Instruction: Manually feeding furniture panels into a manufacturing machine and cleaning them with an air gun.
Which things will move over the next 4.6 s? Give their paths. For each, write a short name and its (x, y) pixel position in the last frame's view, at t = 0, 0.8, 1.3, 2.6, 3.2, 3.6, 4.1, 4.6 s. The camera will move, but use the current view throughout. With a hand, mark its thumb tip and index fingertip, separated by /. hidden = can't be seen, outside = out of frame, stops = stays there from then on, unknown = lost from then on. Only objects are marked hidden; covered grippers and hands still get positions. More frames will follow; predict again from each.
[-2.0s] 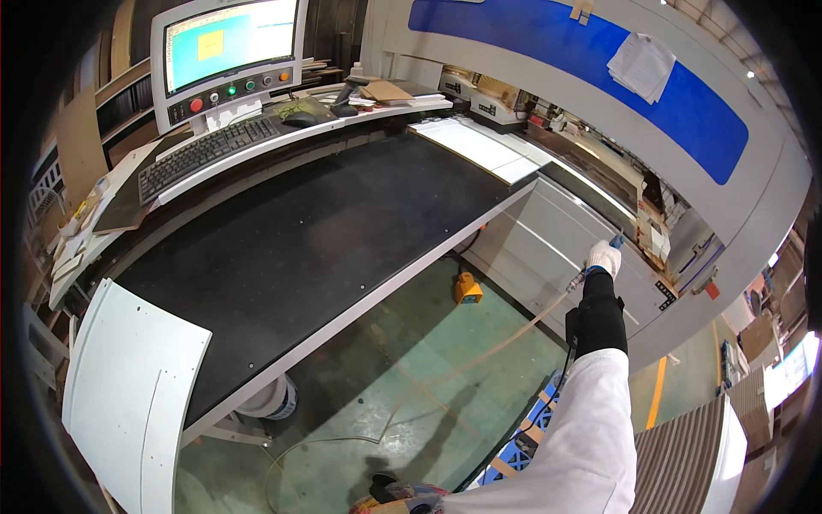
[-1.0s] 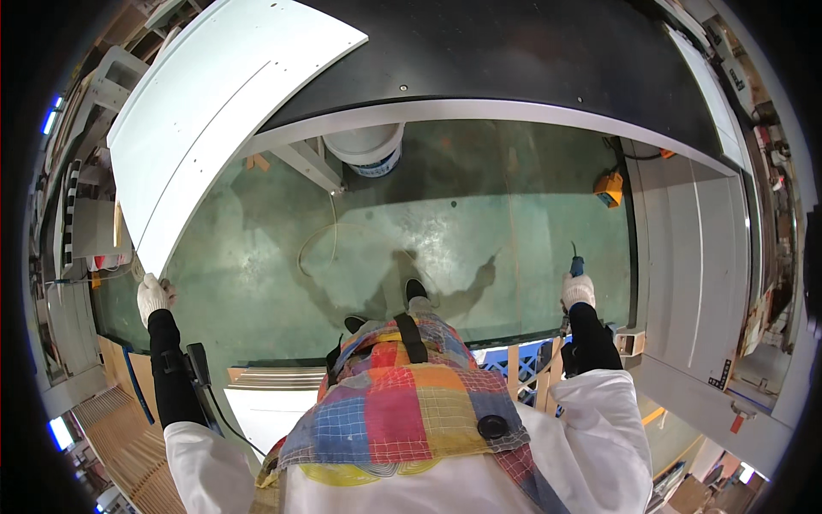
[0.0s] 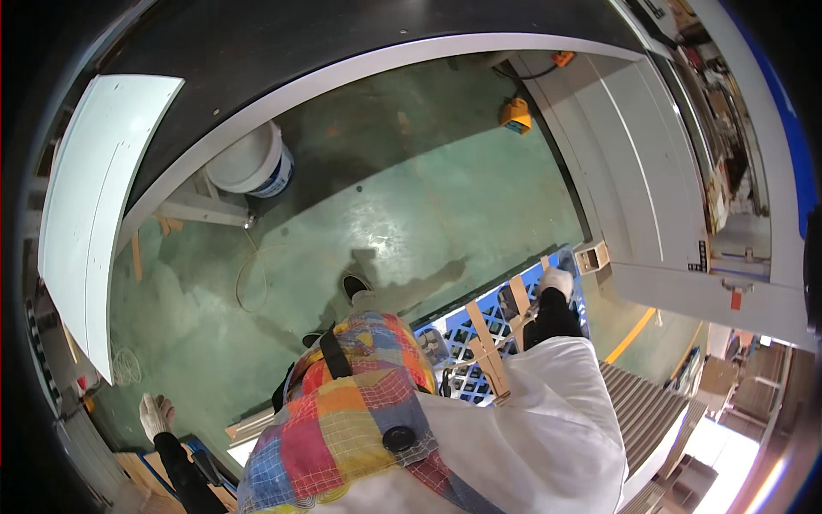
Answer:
blue air gun: (546, 263) (383, 272) (162, 344) (60, 364) (60, 364) (60, 364) (60, 364) hidden
white grooved panel: (92, 206) (92, 206) (92, 206) (92, 212) (45, 284) hidden hidden hidden
left hand: (143, 392)/(149, 391) (172, 414)/(174, 410) (236, 459)/(247, 454) (124, 343)/(102, 345) unknown
right hand: (544, 276)/(544, 279) (398, 286)/(414, 281) (183, 346)/(193, 333) (189, 73)/(210, 51) unknown

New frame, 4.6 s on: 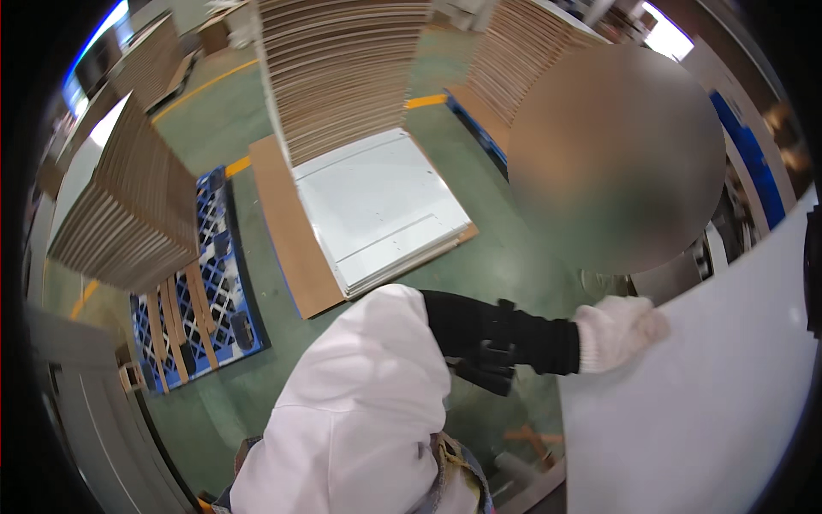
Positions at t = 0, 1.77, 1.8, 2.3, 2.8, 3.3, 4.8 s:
white grooved panel: (694, 398) (377, 218) (375, 219) (369, 220) (369, 224) (369, 225) hidden
left hand: (650, 345)/(646, 331) (321, 273)/(322, 289) (320, 273)/(321, 288) (320, 268)/(321, 284) (293, 254)/(295, 268) (315, 283)/(316, 303) (531, 182)/(521, 184)
right hand: outside (458, 190)/(465, 205) (456, 190)/(463, 205) (461, 197)/(470, 210) (472, 192)/(475, 203) (457, 222)/(469, 229) (691, 240)/(693, 246)

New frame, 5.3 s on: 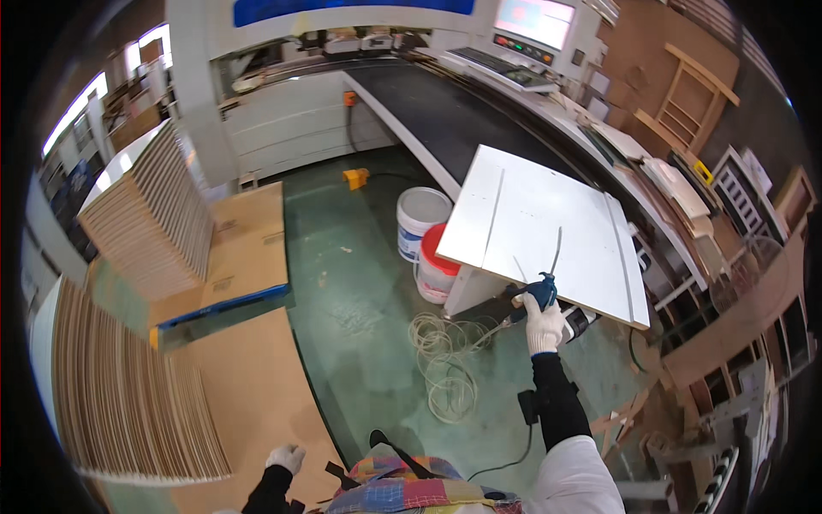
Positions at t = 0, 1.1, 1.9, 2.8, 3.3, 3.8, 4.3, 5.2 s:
blue air gun: (541, 290) (604, 199) (525, 289) stops
white grooved panel: (546, 231) (517, 220) (528, 238) (548, 226) (561, 205) (546, 178) (512, 189) (639, 130)
left hand: (303, 450)/(296, 451) (440, 251)/(446, 235) (427, 240)/(445, 223) (477, 180)/(486, 191) (459, 166)/(473, 176) (415, 170)/(431, 175) (388, 125)/(412, 134) outside
right hand: (527, 295)/(536, 294) (597, 205)/(599, 213) (517, 310)/(528, 298) (626, 255)/(616, 255) (647, 222)/(650, 219) (606, 162)/(603, 166) (620, 196)/(623, 200) (674, 245)/(646, 227)

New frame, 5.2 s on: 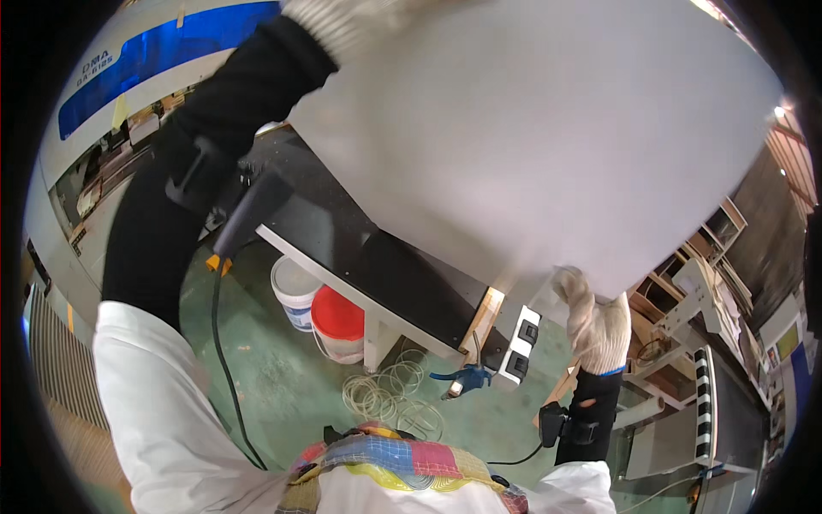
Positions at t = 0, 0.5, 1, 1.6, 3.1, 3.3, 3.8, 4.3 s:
white grooved panel: (539, 135) (552, 179) (490, 154) (172, 150) hidden hidden hidden hidden
left hand: outside (614, 43)/(571, 26) (362, 220)/(357, 201) (147, 250)/(164, 251) unknown
right hand: (617, 275)/(580, 263) (597, 305)/(594, 303) (559, 293)/(566, 293) (271, 224)/(286, 211) unknown

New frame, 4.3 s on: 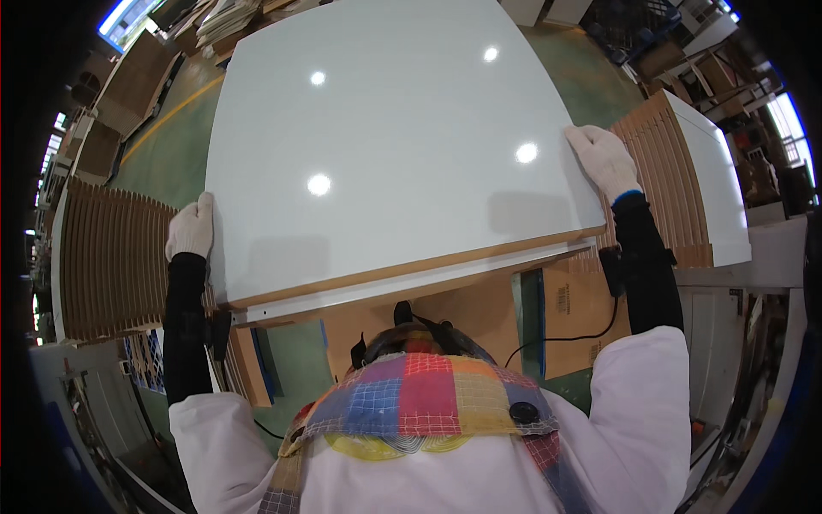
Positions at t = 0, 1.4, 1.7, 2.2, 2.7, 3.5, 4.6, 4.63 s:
white grooved panel: (392, 148) (371, 134) (383, 132) (376, 140) (360, 141) (222, 83) stops
left hand: (199, 197)/(196, 214) (219, 270)/(206, 264) (212, 269)/(204, 262) (200, 247)/(203, 252) (206, 205)/(212, 215) (591, 393)/(605, 391) (677, 445)/(678, 445) (680, 445)/(681, 445)
right hand: (570, 130)/(578, 141) (581, 189)/(581, 186) (574, 191)/(577, 192) (569, 164)/(571, 167) (533, 129)/(540, 144) (580, 432)/(578, 427) (657, 491)/(658, 495) (661, 488)/(663, 493)

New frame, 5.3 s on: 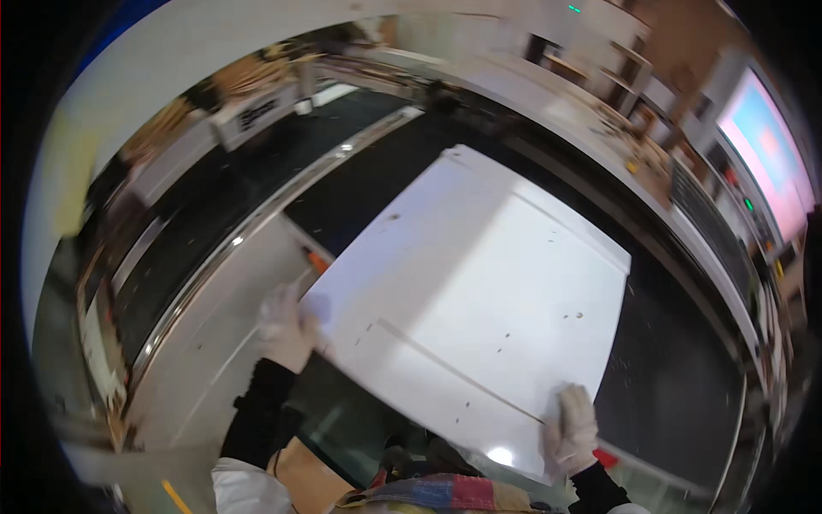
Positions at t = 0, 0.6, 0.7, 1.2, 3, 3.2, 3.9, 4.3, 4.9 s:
white grooved panel: (482, 308) (574, 408) (595, 418) (718, 447) hidden hidden hidden hidden hidden
left hand: (311, 316)/(294, 291) (398, 324)/(386, 332) (432, 332)/(417, 338) (671, 395)/(656, 393) unknown
right hand: (550, 421)/(566, 392) (608, 496)/(611, 494) (616, 502)/(617, 500) (697, 510)/(689, 513) outside outside unknown

